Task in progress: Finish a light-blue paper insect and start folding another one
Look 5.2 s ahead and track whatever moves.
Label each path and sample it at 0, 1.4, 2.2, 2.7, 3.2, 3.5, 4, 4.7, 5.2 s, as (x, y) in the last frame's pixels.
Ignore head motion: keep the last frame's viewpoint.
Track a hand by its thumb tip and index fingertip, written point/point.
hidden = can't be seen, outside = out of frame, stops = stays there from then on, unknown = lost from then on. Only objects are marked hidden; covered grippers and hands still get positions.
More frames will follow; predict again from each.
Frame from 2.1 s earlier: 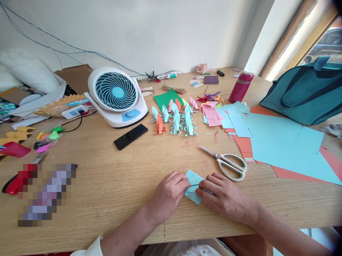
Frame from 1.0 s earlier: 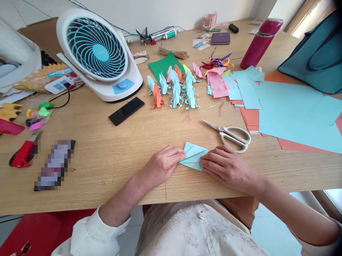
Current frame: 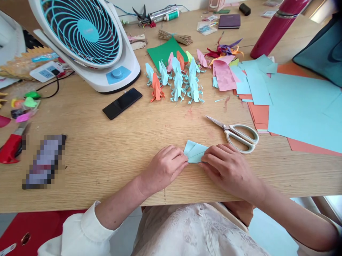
light-blue folded origami paper: (195, 152) (178, 125) (163, 117) (163, 116) (149, 131) (140, 154) (149, 154) (148, 155) (152, 153)
left hand: (186, 163)/(187, 164) (175, 126)/(166, 123) (161, 120)/(150, 114) (162, 120)/(157, 115) (148, 136)/(145, 133) (143, 163)/(133, 147) (149, 170)/(152, 167) (144, 166)/(148, 165) (144, 165)/(149, 165)
right hand: (202, 162)/(205, 166) (192, 135)/(188, 133) unknown

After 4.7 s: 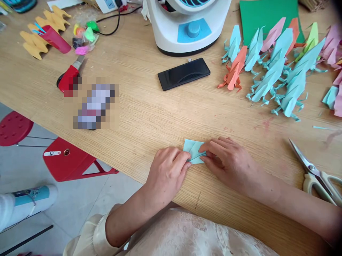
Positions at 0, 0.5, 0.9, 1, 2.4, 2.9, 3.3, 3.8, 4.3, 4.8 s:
light-blue folded origami paper: (194, 151) (199, 152) (201, 153) (204, 152) (295, 159) (292, 159) (287, 158) (289, 157) (293, 156) (293, 151)
left hand: (188, 162)/(190, 162) (188, 162)/(190, 161) (189, 160)/(190, 144) (196, 161)/(194, 144) (302, 185)/(289, 176) (294, 185)/(279, 173) (284, 186)/(272, 173) (274, 181)/(266, 171) (282, 183)/(270, 169) (298, 184)/(284, 168)
right hand: (205, 156)/(201, 156) (203, 155)/(206, 147) (208, 157)/(204, 147) (212, 157)/(206, 144) (319, 172)/(299, 181) (303, 166)/(290, 172) (301, 162)/(290, 171) (303, 162)/(294, 171) (315, 162)/(300, 171) (286, 172)/(281, 174)

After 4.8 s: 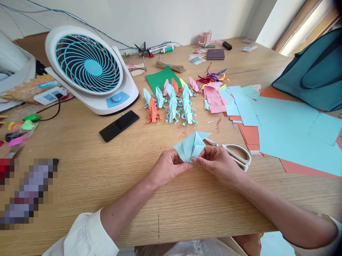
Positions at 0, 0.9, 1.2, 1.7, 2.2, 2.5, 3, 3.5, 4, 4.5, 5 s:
light-blue folded origami paper: (191, 146) (190, 149) (191, 148) (191, 149) (189, 153) (189, 151) (195, 145) (194, 143) (195, 145) (197, 147) (199, 158)
left hand: (199, 166)/(196, 159) (195, 168)/(194, 164) (196, 168)/(196, 161) (196, 168)/(195, 162) (198, 167)/(193, 164) (197, 165)/(192, 165) (202, 163)/(199, 161) (203, 163)/(194, 162) (202, 165)/(197, 157) (202, 166)/(195, 154) (198, 156)/(186, 161)
right hand: (191, 162)/(198, 164) (196, 153)/(202, 161) (200, 147)/(200, 161) (195, 152)/(200, 159) (194, 155)/(199, 167) (195, 152)/(199, 165) (202, 146)/(206, 160) (200, 147)/(203, 160) (199, 151)/(204, 157) (206, 143)/(208, 159) (201, 148)/(212, 160)

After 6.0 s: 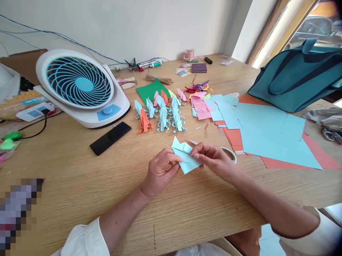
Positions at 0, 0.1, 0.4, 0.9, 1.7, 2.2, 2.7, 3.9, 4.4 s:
light-blue folded origami paper: (185, 156) (185, 156) (184, 153) (184, 154) (183, 147) (184, 147) (184, 148) (181, 151) (181, 151)
left hand: (177, 163)/(182, 163) (177, 163)/(181, 162) (177, 163)/(179, 162) (180, 166)/(179, 165) (184, 158)/(179, 160) (185, 155)/(171, 150) (186, 157)/(183, 156) (187, 158)/(183, 161) (188, 159)/(184, 159)
right hand: (194, 155)/(193, 158) (196, 154)/(192, 157) (197, 164)/(193, 161) (197, 163)/(195, 163) (193, 154)/(199, 153) (193, 150)/(199, 140) (194, 150)/(199, 139) (189, 157)/(191, 160) (190, 155)/(193, 161)

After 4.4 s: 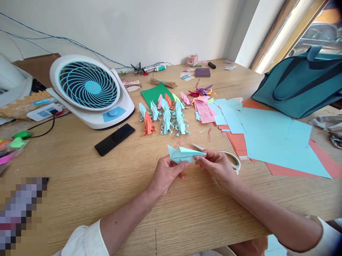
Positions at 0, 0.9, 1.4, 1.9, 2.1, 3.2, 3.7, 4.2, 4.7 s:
light-blue folded origami paper: (184, 154) (183, 154) (184, 155) (183, 155) (183, 155) (185, 168) stops
left hand: (192, 163)/(187, 163) (191, 162)/(186, 165) (191, 162)/(188, 164) (191, 162)/(187, 164) (190, 162)/(186, 163) (184, 170)/(180, 170) (181, 174)/(185, 174) (179, 196)/(187, 179) (182, 210)/(188, 177)
right hand: (194, 158)/(196, 164) (192, 161)/(192, 165) (193, 157)/(194, 168) (194, 157)/(197, 165) (196, 154)/(194, 164) (193, 175)/(193, 176) (192, 179)/(188, 180) (200, 188)/(185, 186) (201, 190)/(192, 189)

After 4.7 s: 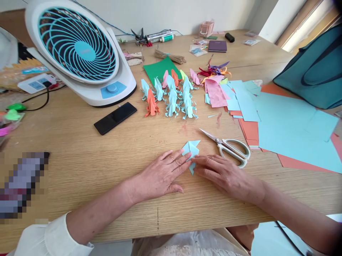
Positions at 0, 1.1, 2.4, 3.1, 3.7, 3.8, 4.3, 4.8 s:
light-blue folded origami paper: (191, 153) (192, 154) (193, 163) (193, 163) (193, 166) (194, 168) stops
left hand: (184, 192)/(192, 162) (186, 197)/(195, 165) (192, 213)/(197, 175) (191, 208)/(199, 175) (191, 185)/(197, 176) (194, 178)/(197, 175) (200, 163)/(207, 143) (202, 157)/(204, 133)
right hand: (205, 176)/(195, 174) (201, 187)/(191, 176) (203, 198)/(193, 187) (202, 199)/(193, 191) (201, 200)/(193, 190) stops

